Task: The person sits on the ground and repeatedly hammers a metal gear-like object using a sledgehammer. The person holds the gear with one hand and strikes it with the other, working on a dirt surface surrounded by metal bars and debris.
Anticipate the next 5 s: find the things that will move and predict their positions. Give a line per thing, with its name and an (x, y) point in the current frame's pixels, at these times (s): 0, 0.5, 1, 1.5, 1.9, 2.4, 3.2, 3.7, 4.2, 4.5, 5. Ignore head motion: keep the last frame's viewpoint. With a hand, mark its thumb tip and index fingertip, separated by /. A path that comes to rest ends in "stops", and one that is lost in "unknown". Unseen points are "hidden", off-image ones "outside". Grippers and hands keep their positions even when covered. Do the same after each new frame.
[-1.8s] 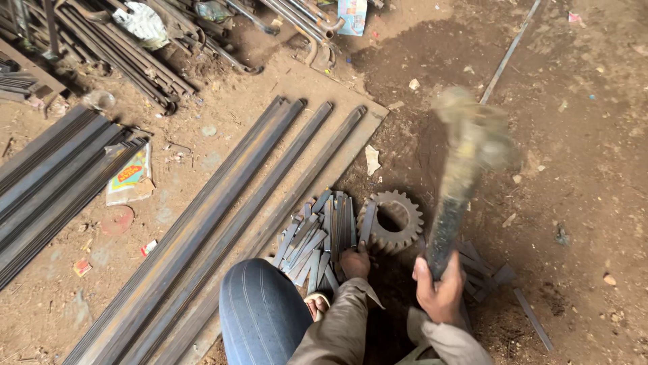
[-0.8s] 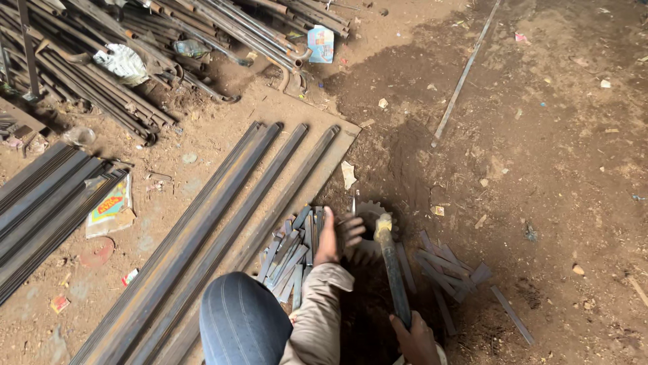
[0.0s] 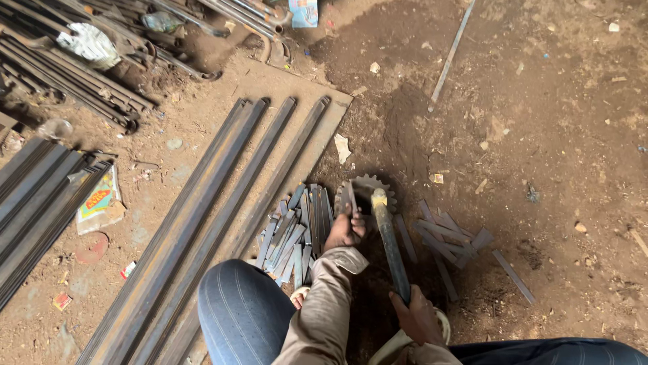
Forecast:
hammer with dark handle: (391, 246) (394, 250) (397, 246) (394, 240) (399, 208) (404, 246) (404, 252) (404, 253) (411, 238) (404, 233) (409, 240)
short flat metal strip: (352, 201) (359, 208) (363, 207) (367, 211) (369, 211) (369, 213) (367, 198) (368, 210) (371, 209) (373, 211) (363, 210)
left hand: (349, 201)/(358, 207) (369, 230)/(369, 228) (372, 227)/(368, 245) (374, 231)/(374, 241) (375, 233)/(374, 247) (379, 239)/(364, 242) (380, 205)/(371, 202) (376, 231)/(358, 217) (374, 228)/(373, 246) (376, 232)/(374, 243) (373, 238)/(360, 241)
right hand: (392, 294)/(402, 304) (396, 297)/(404, 304) (392, 293)/(399, 295) (388, 285)/(395, 290) (393, 262)/(399, 256) (402, 293)/(415, 297) (403, 291)/(410, 307) (400, 296)/(408, 308) (405, 290)/(408, 295) (399, 279)/(407, 281) (406, 283)/(414, 288)

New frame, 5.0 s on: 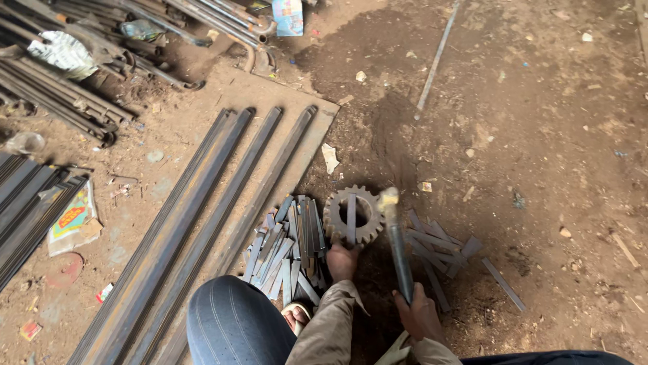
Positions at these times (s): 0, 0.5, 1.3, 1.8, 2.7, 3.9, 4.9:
hammer with dark handle: (397, 248) (397, 251) (395, 246) (395, 248) (393, 247) (402, 246) (380, 232)
left hand: (361, 246)/(348, 250) (344, 218)/(358, 230) (355, 216)/(360, 216) (358, 231)/(354, 249) (357, 243)/(343, 251) (355, 237)/(351, 247) (357, 245)/(353, 254)
right hand: (394, 292)/(403, 297) (390, 291)/(403, 299) (388, 290)/(403, 299) (387, 291)/(398, 304) (388, 290)/(398, 292) (398, 295)/(404, 291) (380, 277)/(390, 274)

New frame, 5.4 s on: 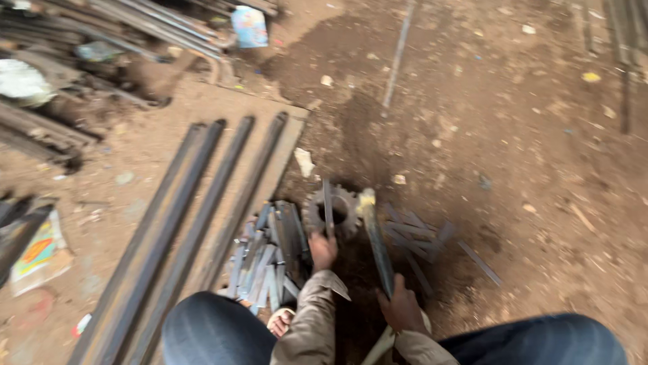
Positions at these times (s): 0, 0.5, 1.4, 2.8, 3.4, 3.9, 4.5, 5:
hammer with dark handle: (378, 246) (375, 252) (369, 264) (372, 250) (394, 255) (394, 262) (372, 260) (394, 254)
short flat metal strip: (328, 207) (412, 216) stops
short flat metal strip: hidden hidden hidden (301, 210) (336, 224) (347, 213) (347, 210) (339, 216)
left hand: (332, 222)/(331, 223) (299, 240)/(288, 251) (296, 251)/(296, 258) (295, 236)/(297, 235) (337, 220)/(347, 224) (336, 233)/(336, 241) (346, 241)/(341, 246) (338, 240)/(331, 241)
right hand: (377, 289)/(391, 286) (379, 299)/(393, 270) (397, 308)/(391, 273) (390, 296)/(398, 264) (400, 290)/(408, 291) (395, 307)/(402, 304) (384, 306)/(395, 290) (394, 297)/(404, 294)

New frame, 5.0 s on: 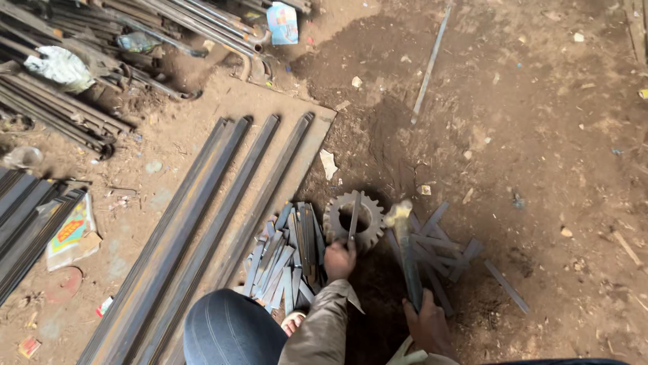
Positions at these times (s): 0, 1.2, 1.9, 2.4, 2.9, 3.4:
hammer with dark handle: (408, 259) (393, 266) (391, 264) (395, 261) (396, 266) (385, 255)
left hand: (352, 240)/(345, 241) (359, 248)/(350, 268) (336, 246)/(335, 255) (358, 215)/(366, 226) (354, 242)/(344, 249) (356, 241)/(350, 250)
right hand: (406, 302)/(416, 300) (390, 314)/(409, 298) (387, 309)/(406, 297) (390, 305)/(400, 305) (395, 305)/(403, 311) (383, 302)/(390, 296)

